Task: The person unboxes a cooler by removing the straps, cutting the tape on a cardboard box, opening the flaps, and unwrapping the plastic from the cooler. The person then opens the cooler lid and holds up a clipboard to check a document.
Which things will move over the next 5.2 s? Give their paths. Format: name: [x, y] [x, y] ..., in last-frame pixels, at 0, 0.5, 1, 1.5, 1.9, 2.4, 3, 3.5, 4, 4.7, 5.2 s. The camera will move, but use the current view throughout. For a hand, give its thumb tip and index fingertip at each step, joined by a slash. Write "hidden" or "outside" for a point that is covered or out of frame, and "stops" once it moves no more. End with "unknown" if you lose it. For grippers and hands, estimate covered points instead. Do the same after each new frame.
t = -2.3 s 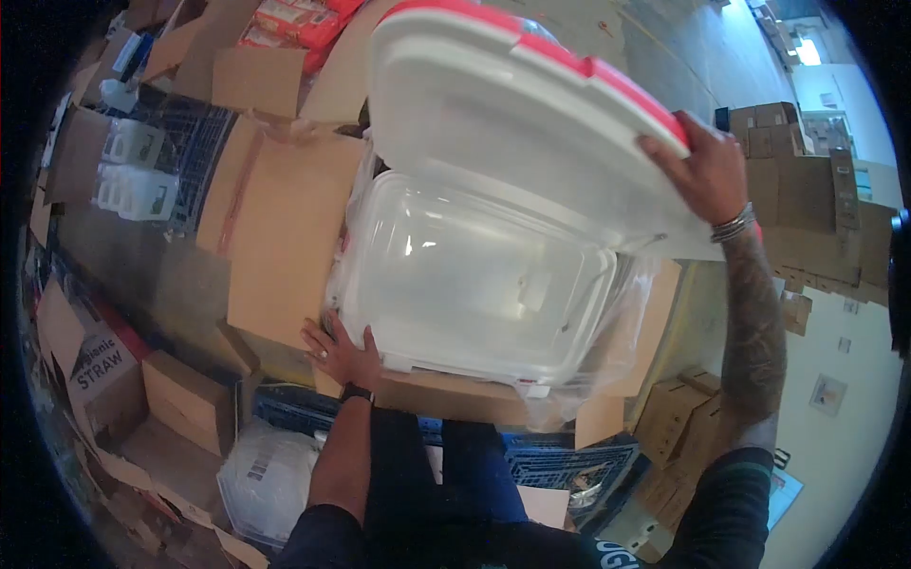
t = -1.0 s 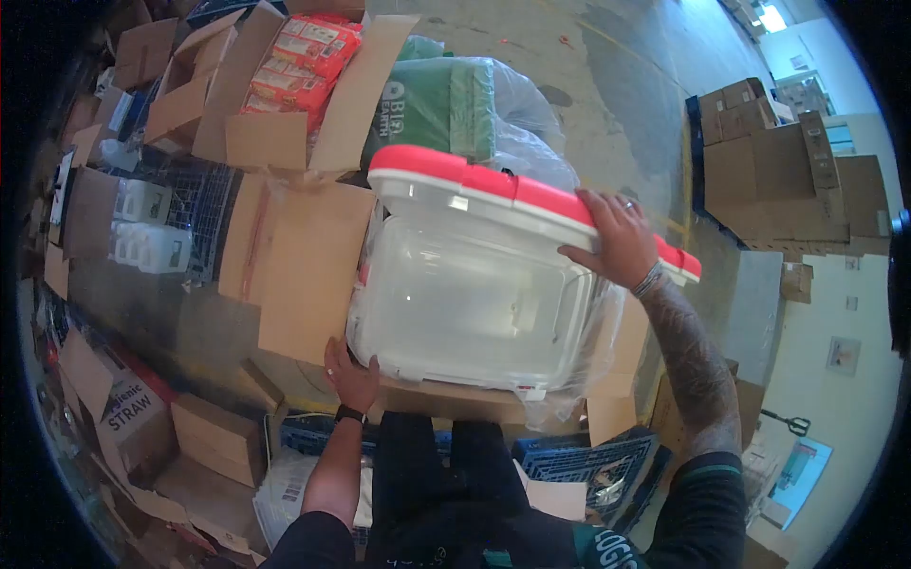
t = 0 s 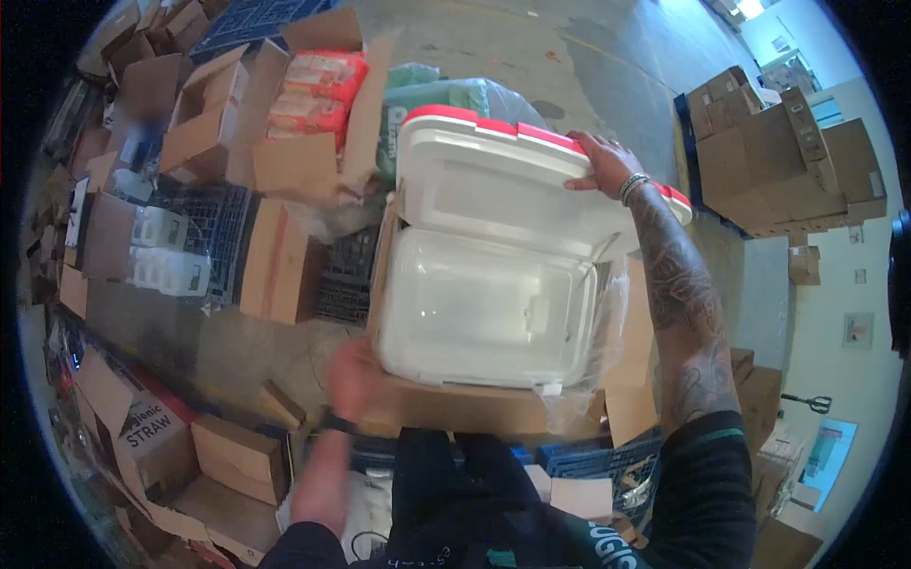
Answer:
white cooler with red lid: [505, 242] [512, 237] [392, 213] stops
large cardboard cooler box: [463, 405] [445, 388] [458, 405] [327, 293] stops
left hand: [366, 354]/[357, 344] [444, 353]/[428, 341] [393, 350]/[370, 331] [370, 496]/[354, 490] [403, 545]/[397, 543] [335, 546]/[330, 545] [217, 517]/[220, 516] [195, 484]/[202, 485] [106, 408]/[103, 420] [64, 273]/[68, 275] [71, 237]/[77, 238]
right hand: [567, 188]/[572, 137] [566, 164]/[582, 126] [645, 192]/[681, 133] unknown

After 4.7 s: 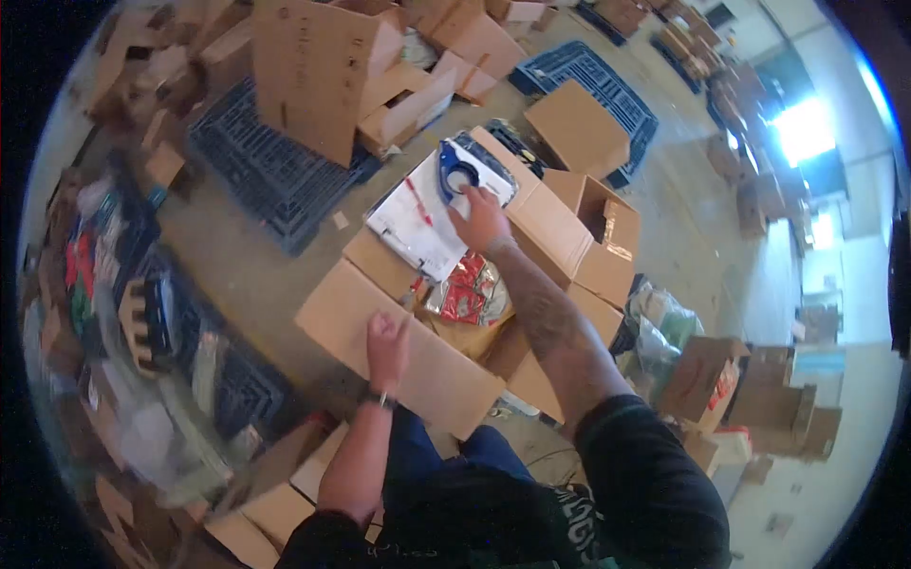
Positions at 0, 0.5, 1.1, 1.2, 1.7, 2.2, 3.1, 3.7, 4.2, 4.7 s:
clipboard with packing list: [438, 208] [436, 209] [450, 244] [476, 280] [597, 397] [667, 427] [663, 434] hidden hidden [664, 425]
blue tape dispenser: [455, 174] [462, 170] [666, 344] [658, 416] outside [632, 554] [717, 390] [707, 378] [715, 402] [715, 402]
red pen: [419, 201] [417, 198] [418, 227] [442, 262] [599, 381] [684, 401] [676, 416] hidden hidden [692, 404]
left hand: [407, 322]/[386, 314] [404, 227]/[400, 231] [390, 268]/[389, 261] [407, 300]/[407, 291] [593, 403]/[584, 391] [683, 407]/[674, 400] [683, 434]/[664, 427] unknown
right hand: [454, 215]/[466, 191] [458, 193]/[459, 161] [655, 373]/[687, 351] [652, 432]/[680, 413] outside/[606, 568] [627, 557]/[637, 557] [717, 390]/[722, 384] [701, 382]/[705, 377] [714, 441]/[717, 442] [635, 558]/[632, 567]

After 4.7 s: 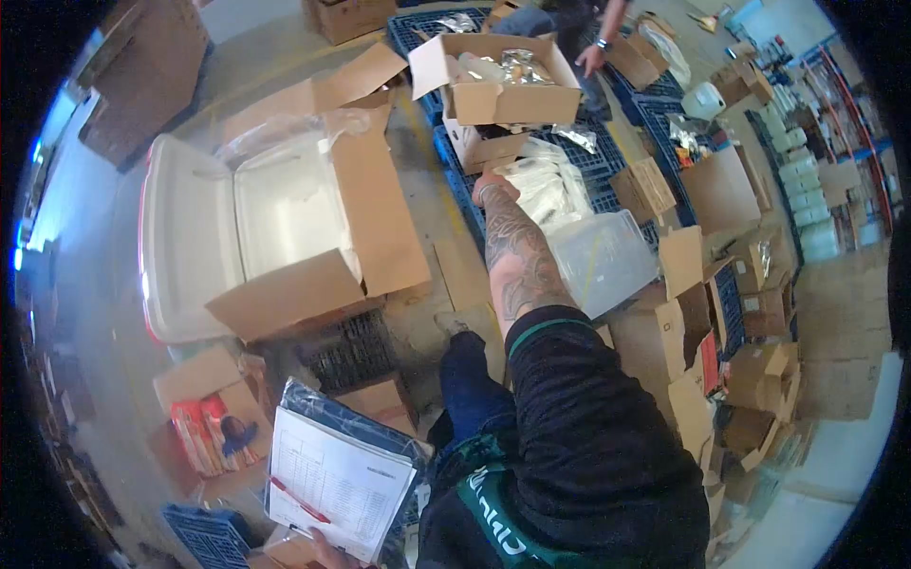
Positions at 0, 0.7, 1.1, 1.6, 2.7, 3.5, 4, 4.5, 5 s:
clipboard with packing list: [342, 477] [372, 352] [372, 340] [345, 346] [282, 375] [473, 180] [478, 136] [451, 119] [450, 120]
red pen: [300, 501] [306, 370] [308, 349] [283, 318] [457, 305] [604, 194] [591, 157] [583, 131] [575, 127]
left hand: [308, 529]/[317, 515] [298, 402]/[306, 400] [293, 387]/[297, 379] [268, 350]/[271, 340] [186, 311]/[200, 269] [657, 414]/[649, 375] [444, 381]/[430, 388] [495, 548]/[496, 537] [642, 484]/[642, 441]
right hand: [479, 190]/[491, 163] [679, 55]/[707, 3] [700, 53]/[705, 1] [495, 111]/[462, 3] [397, 336]/[374, 300] [566, 189]/[542, 169] [556, 150]/[532, 136] [547, 124]/[520, 113] [538, 122]/[513, 111]

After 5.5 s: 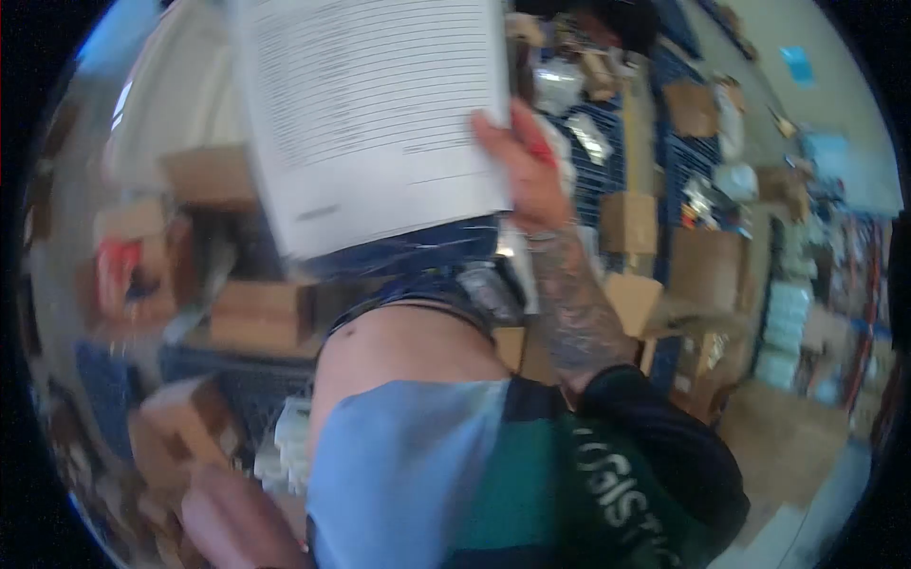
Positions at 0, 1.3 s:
clipboard with packing list: [377, 121] [287, 75]
red pen: [531, 135] [508, 116]
left hand: outside/[480, 549] [325, 347]/[321, 313]
right hand: [478, 117]/[469, 96] [435, 104]/[412, 72]

